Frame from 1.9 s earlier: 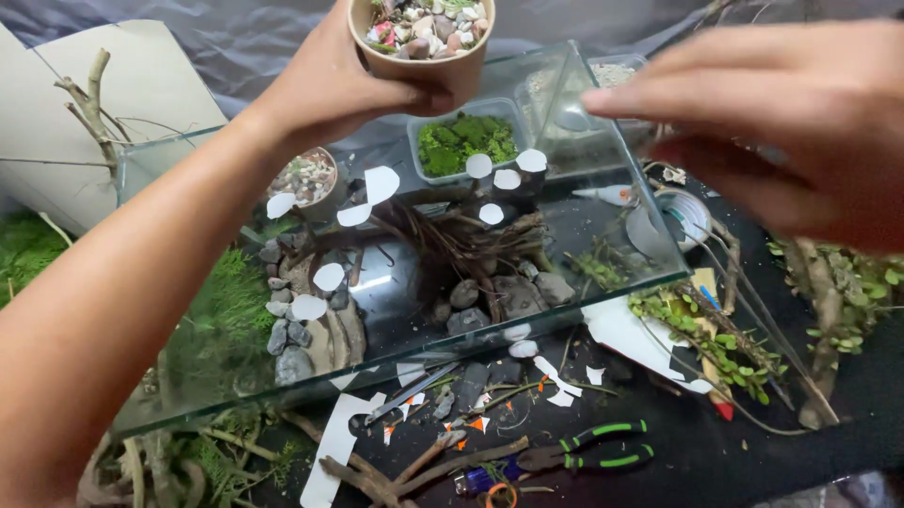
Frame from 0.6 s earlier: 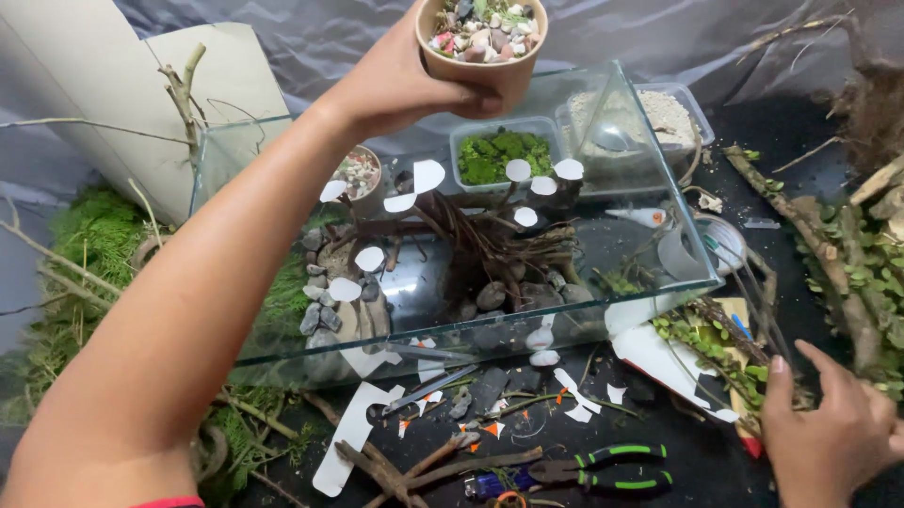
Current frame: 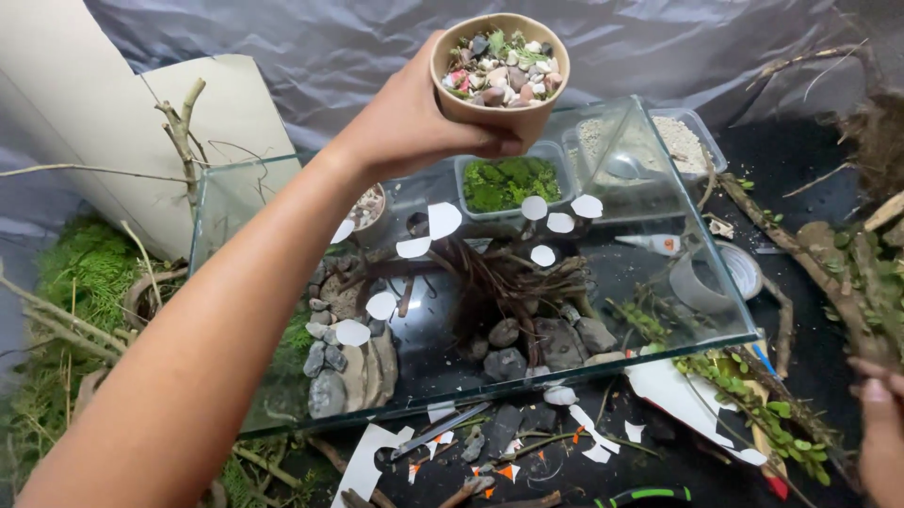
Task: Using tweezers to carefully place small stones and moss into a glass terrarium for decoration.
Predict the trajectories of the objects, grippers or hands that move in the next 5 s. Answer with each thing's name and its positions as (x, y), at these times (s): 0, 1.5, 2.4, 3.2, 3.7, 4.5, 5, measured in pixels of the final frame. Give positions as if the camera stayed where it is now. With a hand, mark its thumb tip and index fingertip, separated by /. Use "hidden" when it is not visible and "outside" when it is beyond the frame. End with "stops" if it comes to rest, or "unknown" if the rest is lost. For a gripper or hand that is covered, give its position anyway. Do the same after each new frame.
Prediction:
brown paper cup of pebbles: (499, 76) (485, 71) (483, 70) (482, 69) (476, 68) (479, 72) (459, 71)
long curved metal tweezers: hidden (443, 13) outside (583, 9) outside outside (399, 35)
left hand: (507, 153)/(487, 35) (510, 146)/(478, 39) (513, 139)/(476, 45) (496, 148)/(474, 31) (488, 150)/(467, 31) (488, 154)/(467, 29) (491, 147)/(465, 24)
right hand: (874, 383)/(854, 363) (520, 86)/(563, 63) (520, 79)/(542, 69) (594, 101)/(605, 95) (600, 70)/(608, 68) (703, 1)/outside (495, 67)/(482, 50)

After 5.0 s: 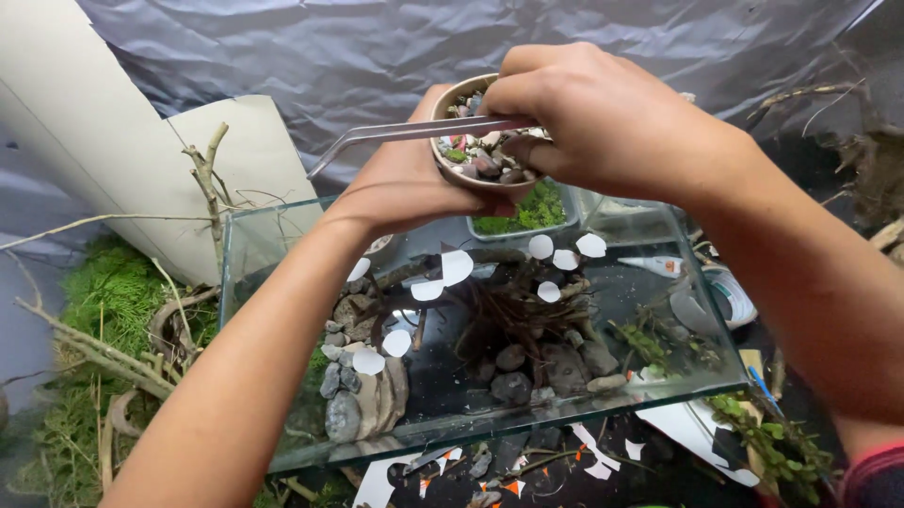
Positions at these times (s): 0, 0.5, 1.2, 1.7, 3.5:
long curved metal tweezers: (431, 128) (408, 131) (572, 107) (559, 125) (433, 100)
left hand: (510, 211)/(486, 93) (509, 206)/(486, 98) (505, 209)/(485, 97) (505, 211)/(487, 96) (512, 204)/(490, 112)
right hand: (515, 136)/(503, 121) (501, 155)/(524, 151) (609, 175)/(601, 164) (591, 164)/(598, 152) (520, 137)/(528, 124)

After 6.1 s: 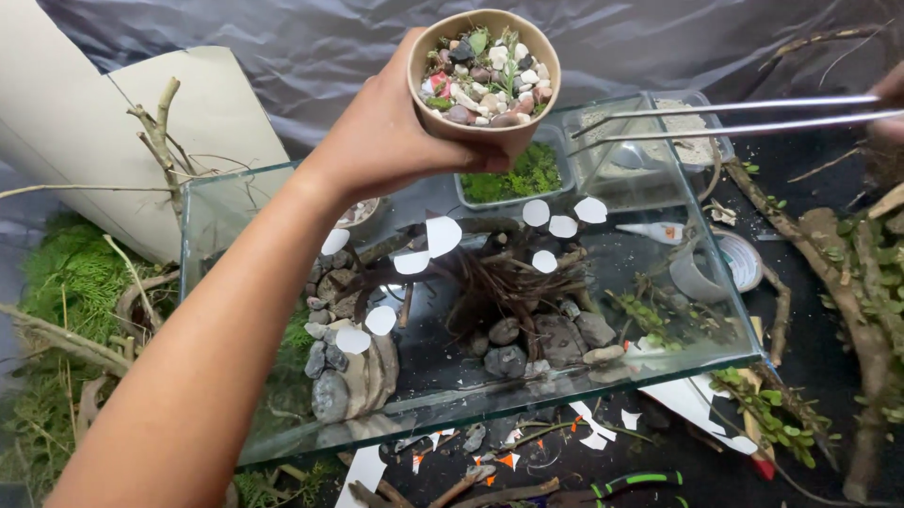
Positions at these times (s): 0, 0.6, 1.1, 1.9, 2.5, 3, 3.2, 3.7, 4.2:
long curved metal tweezers: hidden (581, 178) (558, 189) (575, 181) (633, 144) outside (410, 25) (405, 117) (383, 49)
left hand: (497, 167)/(471, 33) (495, 165)/(465, 28) (494, 165)/(462, 23) (496, 165)/(466, 30) (496, 164)/(467, 33) (495, 166)/(466, 23) (505, 160)/(476, 21) (510, 147)/(476, 18) (515, 153)/(506, 38)

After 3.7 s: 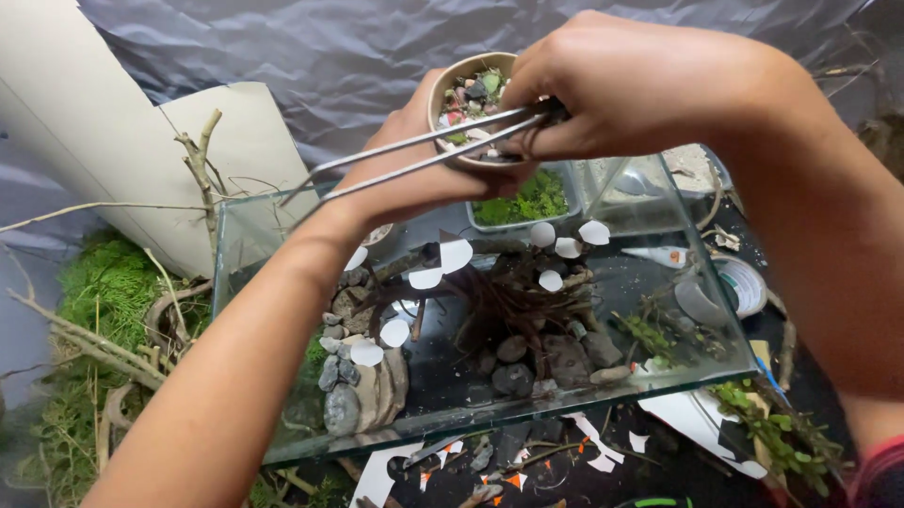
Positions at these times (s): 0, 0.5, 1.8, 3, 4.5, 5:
brown paper cup of pebbles: (480, 113) (489, 123) (499, 121) stops
long curved metal tweezers: (424, 151) (406, 94) (654, 49) (597, 43) (792, 197) (640, 242)
left hand: (517, 179)/(487, 66) (522, 184)/(514, 84) (511, 190)/(485, 76) stops
right hand: (527, 155)/(540, 143) (539, 133)/(474, 82) (613, 78)/(606, 80) (588, 103)/(578, 92) (864, 202)/(855, 176) (736, 245)/(737, 259)

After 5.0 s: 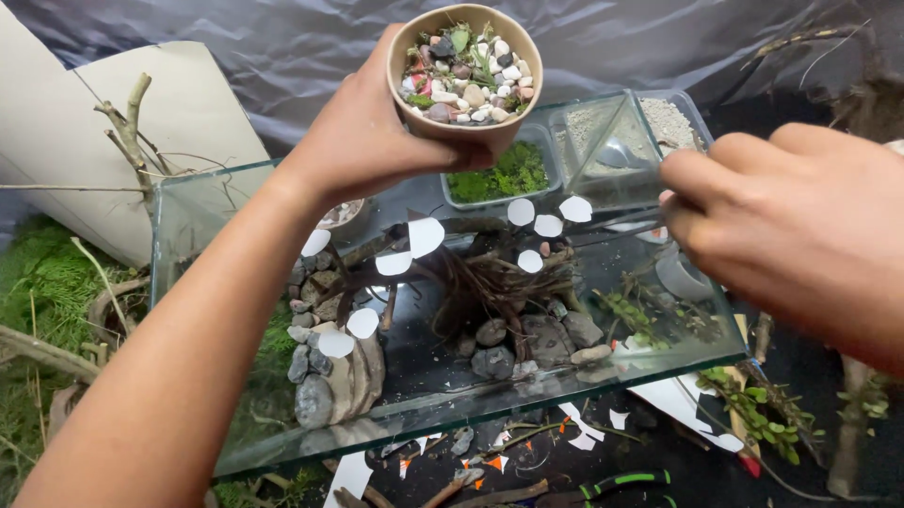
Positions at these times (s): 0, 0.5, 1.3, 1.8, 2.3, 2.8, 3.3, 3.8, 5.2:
long curved metal tweezers: (621, 216) (590, 244) (602, 236) (607, 222) (623, 185) (574, 181) (565, 184) (574, 163) (569, 182)
right hand: (722, 218)/(723, 232) (678, 252)/(687, 264) (694, 237)/(680, 242) (705, 243)/(676, 234) (726, 184)/(732, 211) (618, 150)/(637, 152) (607, 144)/(623, 159) (604, 153)/(593, 141) (608, 154)/(625, 161)

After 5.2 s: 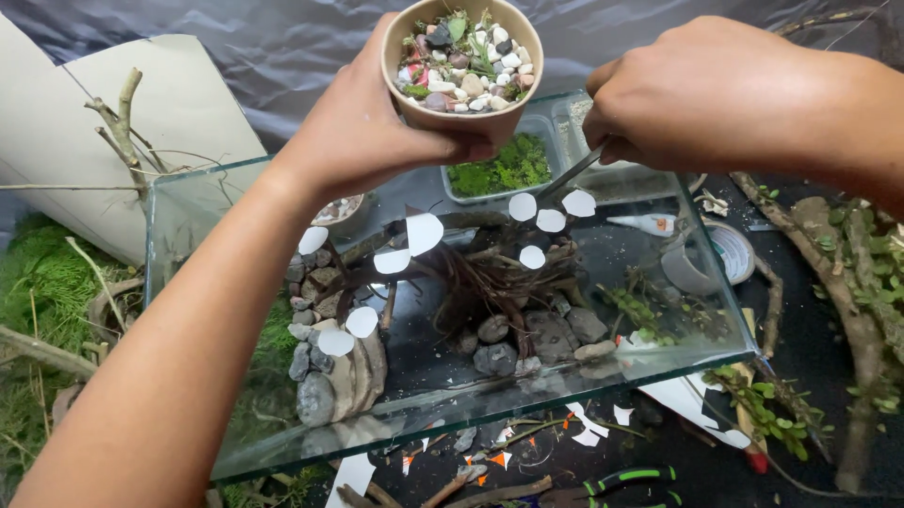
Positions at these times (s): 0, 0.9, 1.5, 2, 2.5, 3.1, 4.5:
long curved metal tweezers: (571, 174) (589, 166) (582, 164) (588, 163) hidden hidden hidden
right hand: (611, 143)/(628, 151) (632, 138)/(662, 151) (668, 149)/(668, 161) (683, 176)/(672, 194) (645, 179)/(651, 213) (651, 171)/(655, 195) (641, 175)/(646, 201)

